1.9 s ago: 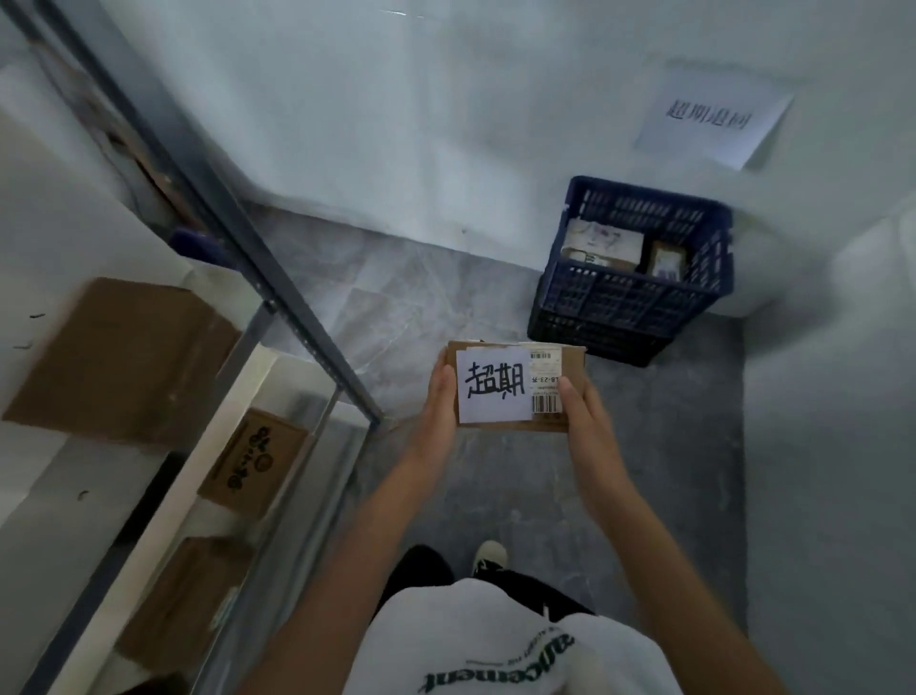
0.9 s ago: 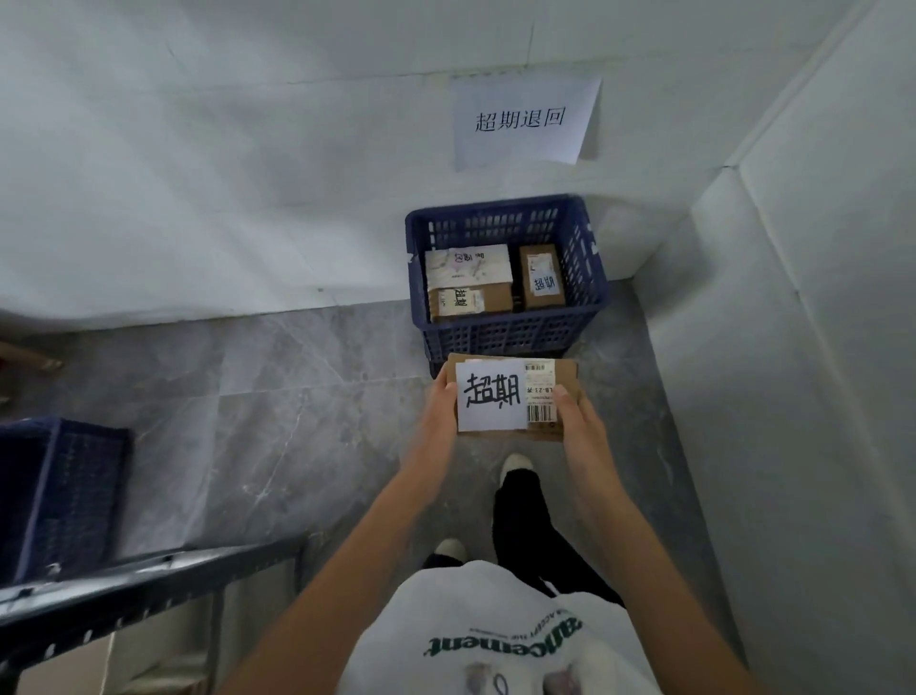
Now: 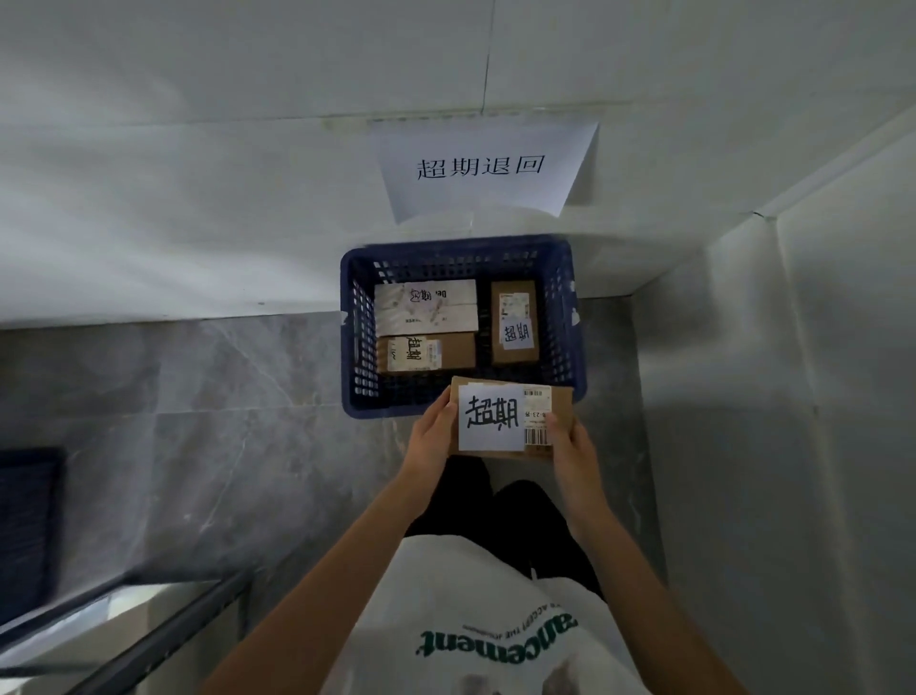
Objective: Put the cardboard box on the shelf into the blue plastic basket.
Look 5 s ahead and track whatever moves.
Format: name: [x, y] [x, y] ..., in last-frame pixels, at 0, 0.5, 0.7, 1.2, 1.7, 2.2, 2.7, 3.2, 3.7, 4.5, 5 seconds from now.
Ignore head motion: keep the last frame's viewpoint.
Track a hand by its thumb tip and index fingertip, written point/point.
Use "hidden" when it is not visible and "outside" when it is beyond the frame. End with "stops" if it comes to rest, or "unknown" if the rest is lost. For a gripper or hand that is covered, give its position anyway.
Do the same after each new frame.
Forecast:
small flat cardboard box with white handwritten note: [511, 418] [515, 361] [515, 367] [515, 368] [515, 380] [515, 375] [504, 375] stops
left hand: [453, 402]/[456, 389] [476, 351]/[479, 351] [482, 363]/[485, 359] [485, 361]/[483, 362] [487, 375]/[486, 373] [488, 363]/[482, 361] [458, 304]/[443, 274] [249, 299]/[181, 260] outside outside outside
right hand: [547, 415]/[545, 403] [543, 353]/[539, 353] [542, 357]/[538, 359] [538, 348]/[536, 363] [541, 370]/[547, 367] [544, 362]/[552, 359] [489, 291]/[501, 268] [293, 251]/[264, 186] outside outside outside

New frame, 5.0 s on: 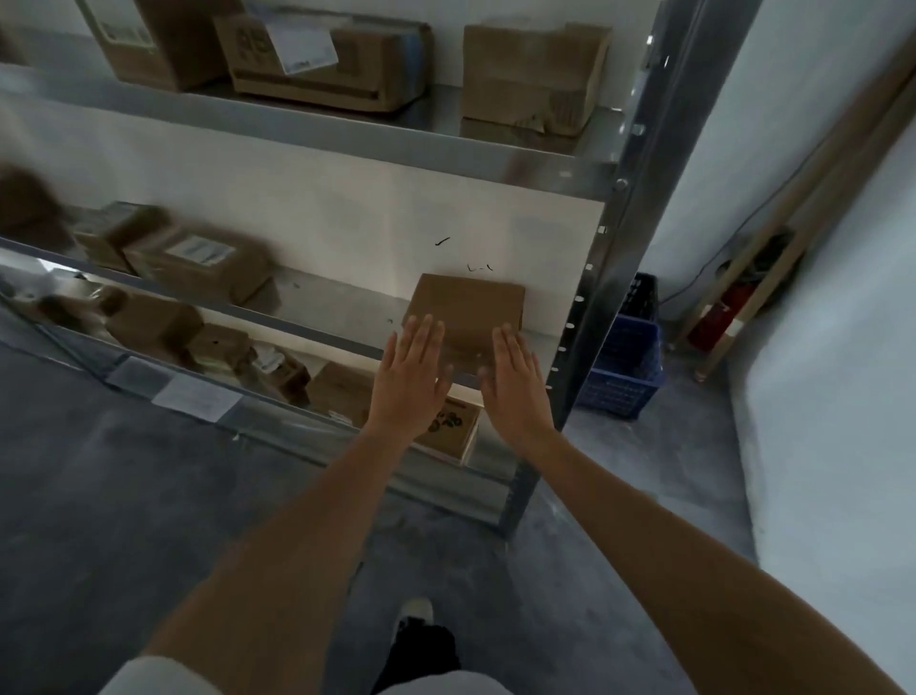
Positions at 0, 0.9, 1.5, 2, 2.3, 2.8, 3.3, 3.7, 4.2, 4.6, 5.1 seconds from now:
rectangular cardboard box with white note and yellow-logo label: [464, 320] [465, 316] [455, 337] [439, 342] [421, 340] [426, 324] [478, 412] [644, 613] outside outside outside
left hand: [449, 363]/[434, 321] [390, 269]/[408, 292] [412, 286]/[416, 290] [374, 309]/[374, 333] [379, 317]/[384, 321] [379, 311]/[379, 292] [448, 392]/[453, 368] [624, 579]/[632, 531] outside outside outside
right hand: [484, 364]/[502, 326] [498, 311]/[499, 313] [488, 321]/[496, 321] [468, 326]/[486, 328] [418, 333]/[444, 330] [419, 326]/[457, 313] [490, 438]/[530, 414] [656, 668]/[713, 669] outside outside outside

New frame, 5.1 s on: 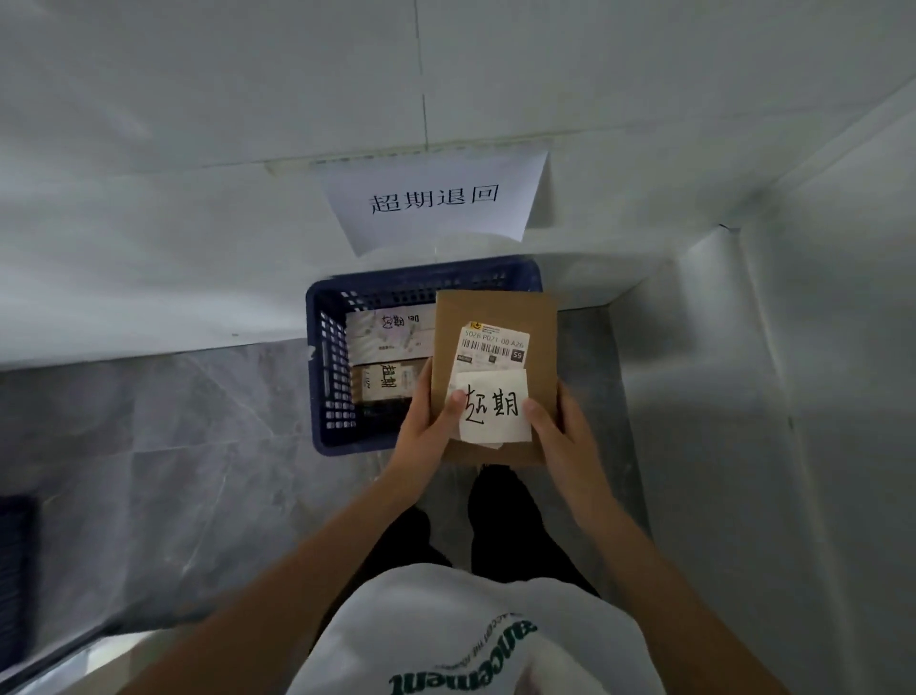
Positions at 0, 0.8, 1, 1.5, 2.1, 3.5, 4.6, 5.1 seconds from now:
rectangular cardboard box with white note and yellow-logo label: [494, 375] [487, 331] [495, 329] [498, 337] [498, 337] hidden hidden hidden
left hand: [464, 392]/[444, 358] [469, 350]/[455, 325] [475, 354]/[464, 326] [463, 350]/[455, 330] [291, 306]/[247, 284] unknown
right hand: [524, 402]/[538, 376] [504, 352]/[517, 316] [513, 360]/[506, 327] [513, 361]/[511, 328] [304, 278]/[291, 232] unknown

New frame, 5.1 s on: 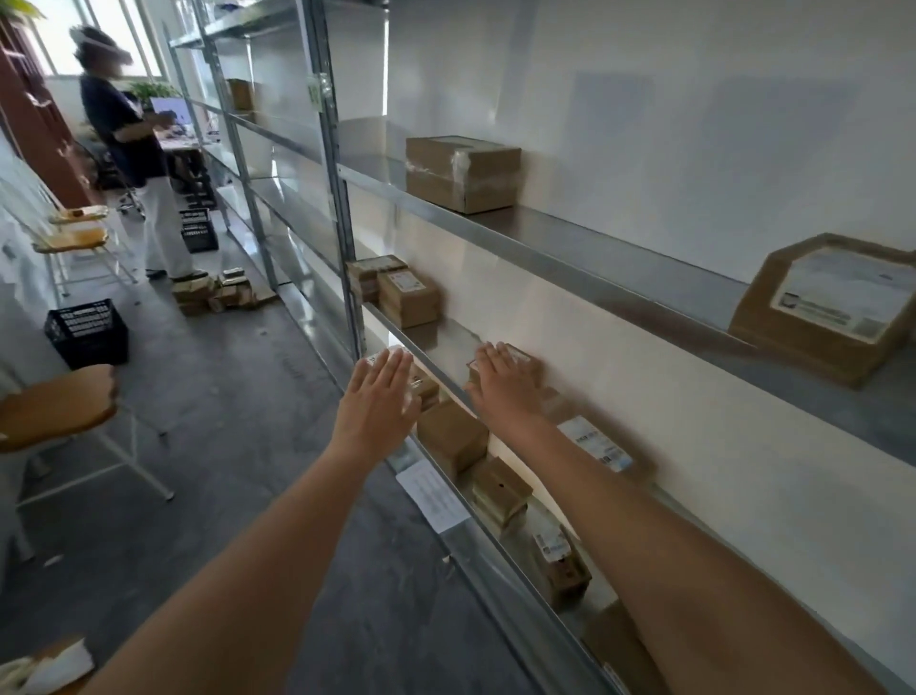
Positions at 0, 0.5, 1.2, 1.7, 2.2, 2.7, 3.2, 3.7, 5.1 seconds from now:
long taped cardboard box marked 270585: [424, 387] [424, 387] [424, 387] [424, 387] [424, 387] [424, 387] [424, 387] [424, 387] [402, 380]
left hand: [420, 391]/[404, 347] [351, 347]/[340, 315] [284, 306]/[280, 282] [314, 313]/[317, 298] [335, 335]/[344, 326] [366, 358]/[371, 353] [349, 369]/[357, 362] [364, 357]/[367, 355] [386, 354]/[390, 352]
right hand: [468, 378]/[480, 343] [386, 343]/[396, 319] [331, 322]/[341, 303] [342, 331]/[355, 320] [354, 349]/[370, 346] [374, 365]/[381, 374] [364, 376]/[377, 375] [370, 368]/[378, 371] [415, 380]/[419, 384]

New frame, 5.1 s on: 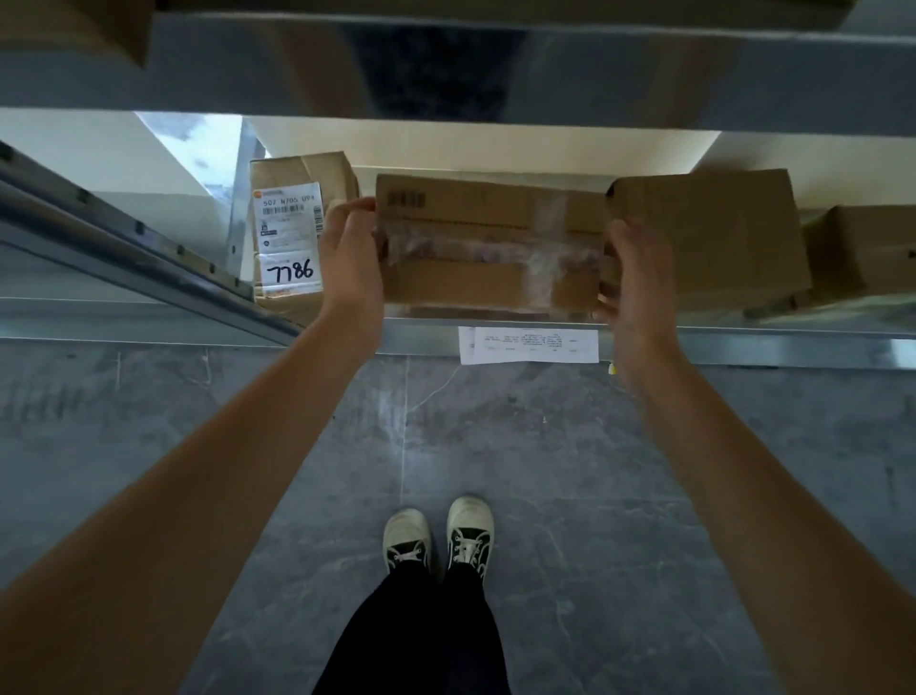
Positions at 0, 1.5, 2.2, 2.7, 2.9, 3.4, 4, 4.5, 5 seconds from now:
larger cardboard box with handwriting on its shipping label: [710, 239] [710, 239] [700, 246] [737, 266] [736, 282] [736, 300] [682, 238] [683, 246] [683, 246]
small cardboard box with pink handwritten note: [866, 252] [866, 252] [866, 252] [866, 252] [866, 252] [866, 252] [866, 252] [866, 252] outside
left hand: [371, 225]/[387, 205] [400, 253]/[408, 235] [655, 277]/[686, 265] [668, 259]/[679, 248] [669, 273]/[673, 255] [664, 307]/[690, 290] [614, 250]/[596, 223] [887, 279]/[861, 246] [886, 301]/[896, 262]
right hand: [608, 219]/[612, 218] [558, 263]/[560, 249] [814, 254]/[820, 244] [895, 238]/[860, 243] [906, 245]/[875, 251] [849, 311]/[831, 283] [758, 276]/[775, 228] outside outside

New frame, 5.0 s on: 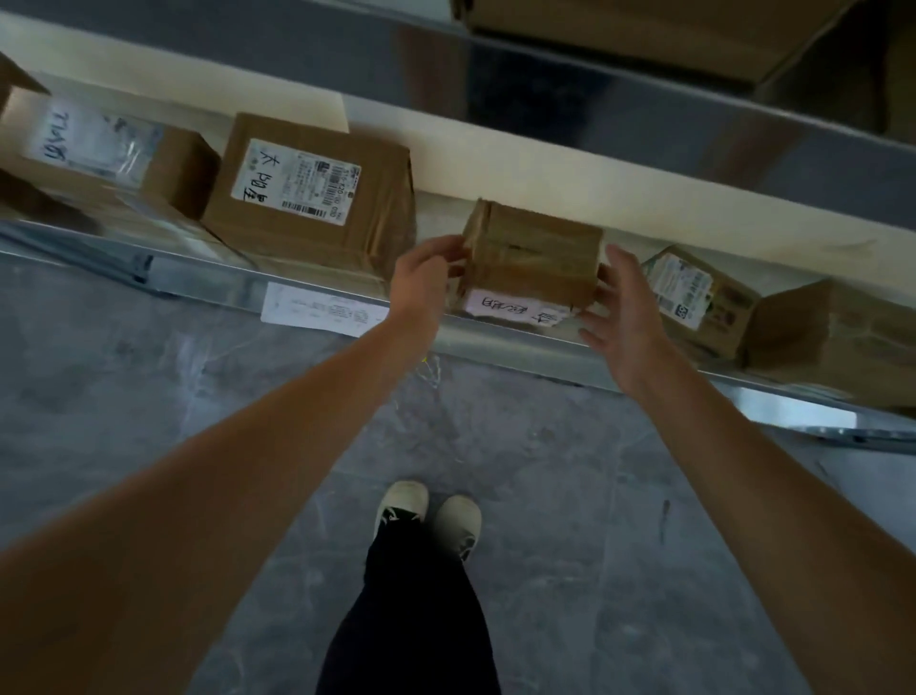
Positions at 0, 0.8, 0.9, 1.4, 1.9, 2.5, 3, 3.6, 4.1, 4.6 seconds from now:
small cardboard box with pink handwritten note: [530, 264] [535, 291] [541, 296] [497, 299] [503, 282] [516, 309] outside hidden hidden hidden
left hand: [439, 278]/[465, 246] [498, 265]/[475, 289] [510, 278]/[488, 308] [506, 341]/[480, 345] [431, 272]/[442, 256] [425, 295]/[446, 260] outside unknown
right hand: [604, 246]/[577, 265] [581, 244]/[577, 231] [580, 236]/[577, 226] [516, 319]/[549, 322] [529, 295]/[536, 272] [572, 309]/[555, 300] outside unknown

